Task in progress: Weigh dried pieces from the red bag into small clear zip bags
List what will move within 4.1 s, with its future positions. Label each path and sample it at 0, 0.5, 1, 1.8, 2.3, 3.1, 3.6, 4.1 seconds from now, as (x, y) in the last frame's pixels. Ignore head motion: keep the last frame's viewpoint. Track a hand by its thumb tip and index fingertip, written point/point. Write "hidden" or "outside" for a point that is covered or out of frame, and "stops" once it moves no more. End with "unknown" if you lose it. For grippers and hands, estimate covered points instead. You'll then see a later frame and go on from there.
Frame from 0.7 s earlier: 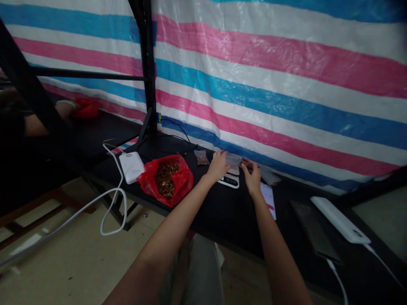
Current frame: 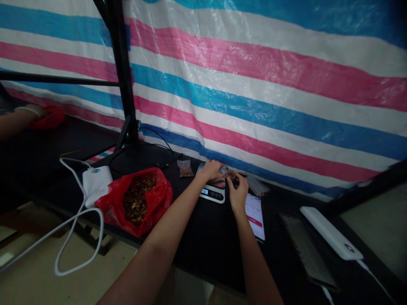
small clear plastic cup: (231, 176) (236, 178) (233, 177) (234, 176) (235, 178) (226, 177) (193, 192) (148, 182)
left hand: (228, 178)/(226, 170) (226, 180)/(225, 167) (229, 183)/(228, 172) (232, 185)/(230, 176) (234, 183)/(232, 174) (215, 173)/(212, 157) (106, 217)/(109, 204) (112, 206)/(109, 197)
right hand: (230, 179)/(234, 174) (232, 180)/(236, 172) (232, 180)/(235, 171) (235, 179)/(236, 171) (236, 180)/(239, 175) (228, 180)/(232, 169) (192, 195)/(189, 186) (157, 182)/(144, 178)

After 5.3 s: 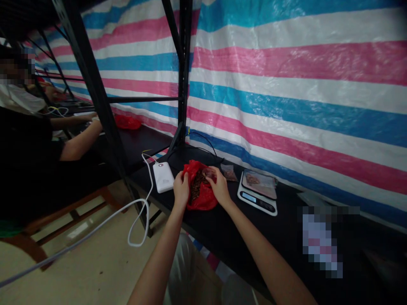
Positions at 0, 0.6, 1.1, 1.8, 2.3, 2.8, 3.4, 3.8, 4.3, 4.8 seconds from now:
clear zip bag: (259, 181) (259, 181) (268, 180) (273, 178) (267, 179) (256, 181) stops
small clear plastic cup: (209, 175) (292, 178) (291, 180) (288, 177) (292, 178) (284, 175) (286, 180) (277, 178) (263, 179) (235, 178)
left hand: (186, 173)/(189, 172) (256, 174)/(254, 164) (278, 186)/(277, 174) (287, 185)/(283, 173) (277, 183)/(277, 170) (263, 165)/(265, 164) (267, 169)/(269, 171) (269, 175)/(268, 174) (203, 171)/(202, 162) (189, 175)/(188, 175)
right hand: (207, 178)/(207, 167) (291, 180)/(297, 173) (293, 183)/(295, 178) (292, 179)/(290, 171) (296, 180)/(301, 175) (287, 179)/(291, 179) (290, 180)/(298, 172) (279, 179)/(284, 175) (258, 180)/(260, 173) (205, 181)/(198, 172)

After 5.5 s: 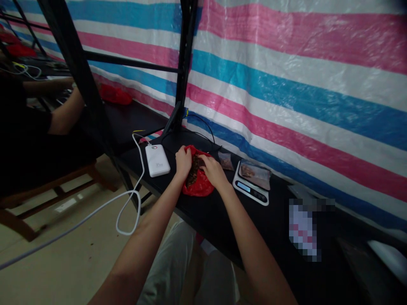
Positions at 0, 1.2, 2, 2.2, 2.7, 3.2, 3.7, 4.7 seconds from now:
clear zip bag: (255, 173) (255, 173) (263, 174) (262, 174) (267, 169) (266, 169) (266, 168) (263, 174)
small clear plastic cup: (200, 163) (226, 154) (286, 170) (284, 170) (280, 168) stops
left hand: (188, 148)/(191, 151) (189, 148)/(184, 143) (268, 180)/(271, 167) (264, 179)/(265, 166) (275, 175)/(275, 166) (276, 175)/(273, 165) (274, 175)/(272, 165) (258, 161)/(259, 161)
right hand: (203, 166)/(197, 157) (227, 159)/(229, 152) (292, 173)/(292, 169) (290, 173)/(290, 169) (287, 171)/(286, 165) (287, 170)/(287, 164) (288, 170)/(288, 162) (286, 171)/(286, 169)

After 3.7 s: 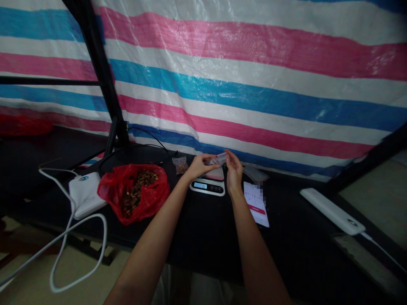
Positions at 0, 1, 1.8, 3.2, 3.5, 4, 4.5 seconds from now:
small clear plastic cup: (222, 158) (222, 157) (231, 157) (230, 162) (229, 163) (230, 164) (230, 167)
left hand: (220, 166)/(218, 157) (205, 157)/(206, 157) (206, 158)/(206, 160) (193, 166)/(194, 166) stops
right hand: (228, 158)/(228, 151) (228, 159)/(229, 157) (235, 158)/(234, 154) (232, 162)/(236, 160) (230, 163)/(234, 161) (230, 165)/(235, 162) (229, 166)/(234, 164)

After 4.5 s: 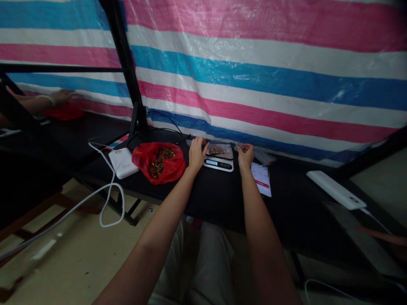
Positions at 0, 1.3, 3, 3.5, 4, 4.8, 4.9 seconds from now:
red plastic bag of dried pieces: (160, 162) (164, 163) stops
small clear plastic cup: (240, 147) (165, 154) (169, 154) stops
left hand: (208, 144)/(207, 144) (152, 158)/(149, 149) (154, 158)/(147, 150) (154, 160)/(146, 154) (157, 159)/(150, 153) stops
right hand: (239, 147)/(243, 145) (171, 155)/(162, 153) (265, 177)/(284, 162) (304, 175)/(343, 173) (336, 223)/(367, 221) (226, 263)/(226, 244) (248, 251)/(248, 235)

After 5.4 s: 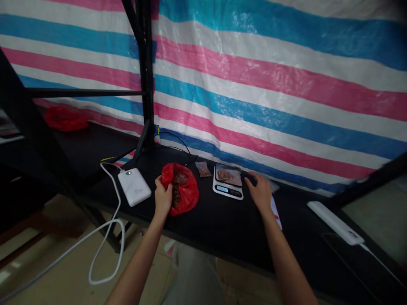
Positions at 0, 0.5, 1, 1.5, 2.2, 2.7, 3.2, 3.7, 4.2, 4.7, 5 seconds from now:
clear zip bag: (228, 175) (228, 175) (228, 175) (229, 174) (229, 175) (226, 169) (220, 170) (227, 167) (227, 166) (233, 174) (233, 174)
small clear plastic cup: (181, 179) (181, 179) (181, 179) (181, 179) (181, 179) (184, 177) (214, 154) (238, 161) (239, 155) (252, 172) (253, 177)
left hand: (170, 182)/(164, 175) (170, 182)/(164, 176) (170, 181)/(161, 175) (224, 174)/(224, 163) (232, 181)/(229, 170) (233, 173)/(228, 164) (226, 166)/(222, 160) (233, 172)/(229, 163) (233, 170)/(229, 161) (227, 164)/(226, 157) (216, 164)/(218, 164)
right hand: (247, 178)/(250, 173) (265, 184)/(269, 179) (284, 199)/(282, 193) (239, 174)/(236, 171) (237, 175)/(232, 175) (183, 180)/(186, 176) (211, 158)/(211, 153) (243, 162)/(241, 161) (244, 157)/(240, 154) (251, 175)/(254, 173) (252, 179)/(255, 178)

